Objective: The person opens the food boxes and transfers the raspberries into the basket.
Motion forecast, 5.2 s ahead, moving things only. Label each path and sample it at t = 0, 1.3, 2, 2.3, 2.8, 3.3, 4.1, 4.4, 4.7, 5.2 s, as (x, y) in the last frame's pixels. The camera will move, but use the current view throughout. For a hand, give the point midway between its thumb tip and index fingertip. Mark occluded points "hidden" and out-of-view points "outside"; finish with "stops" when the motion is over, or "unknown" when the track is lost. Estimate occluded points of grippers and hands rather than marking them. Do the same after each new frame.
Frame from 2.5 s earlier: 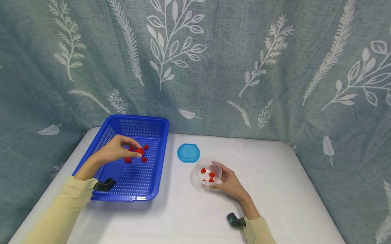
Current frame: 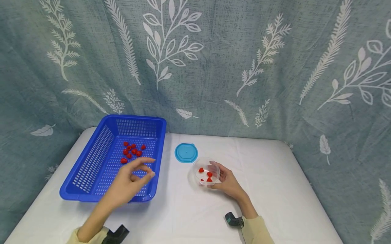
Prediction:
red raspberry: (201, 170) (201, 170) (205, 177) (205, 180) hidden hidden (204, 174) (201, 173) (201, 172) (194, 171)
left hand: (163, 168) (209, 169) (208, 171) (210, 173) (211, 178) (213, 177) (209, 169) (207, 170) (207, 169) (199, 168)

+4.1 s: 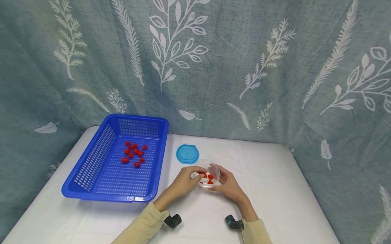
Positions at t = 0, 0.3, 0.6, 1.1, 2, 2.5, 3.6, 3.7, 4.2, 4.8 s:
red raspberry: (205, 176) (202, 175) (202, 173) (195, 173) (126, 123) (130, 123) (135, 141) stops
left hand: (210, 172) (208, 172) (209, 171) (201, 170) (134, 122) (138, 123) (142, 139) (142, 138) (142, 129) (183, 154)

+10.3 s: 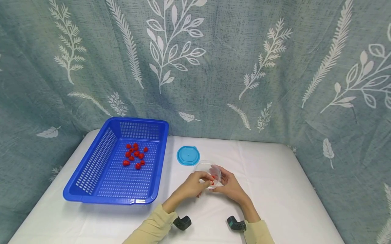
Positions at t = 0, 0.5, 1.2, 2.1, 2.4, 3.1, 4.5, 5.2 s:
red raspberry: (212, 182) (208, 177) (200, 181) (140, 145) (132, 137) (132, 137) (134, 142) (134, 142)
left hand: (216, 179) (214, 177) (206, 179) (147, 145) (140, 137) (140, 136) (151, 142) (185, 145)

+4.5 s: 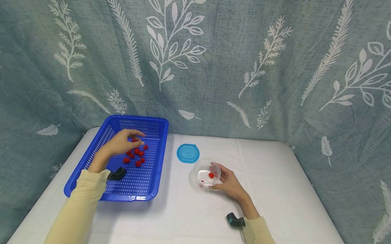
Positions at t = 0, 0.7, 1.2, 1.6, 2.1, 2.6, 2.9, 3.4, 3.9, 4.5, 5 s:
left hand: (151, 140) (185, 142) (205, 155) (211, 167) (215, 172) (212, 171) (213, 173) (214, 176) (214, 178) (215, 178) (214, 174)

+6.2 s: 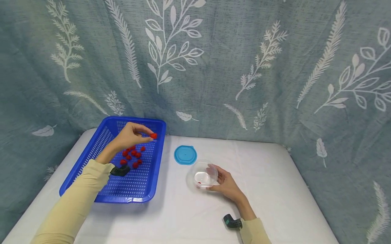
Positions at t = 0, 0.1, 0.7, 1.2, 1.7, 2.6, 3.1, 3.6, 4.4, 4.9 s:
red raspberry: (153, 136) (151, 135) (146, 151) (148, 153) stops
left hand: (159, 137) (156, 137) (152, 151) (153, 153) (151, 151) (165, 150) (181, 165) (202, 181) (207, 178) (207, 178)

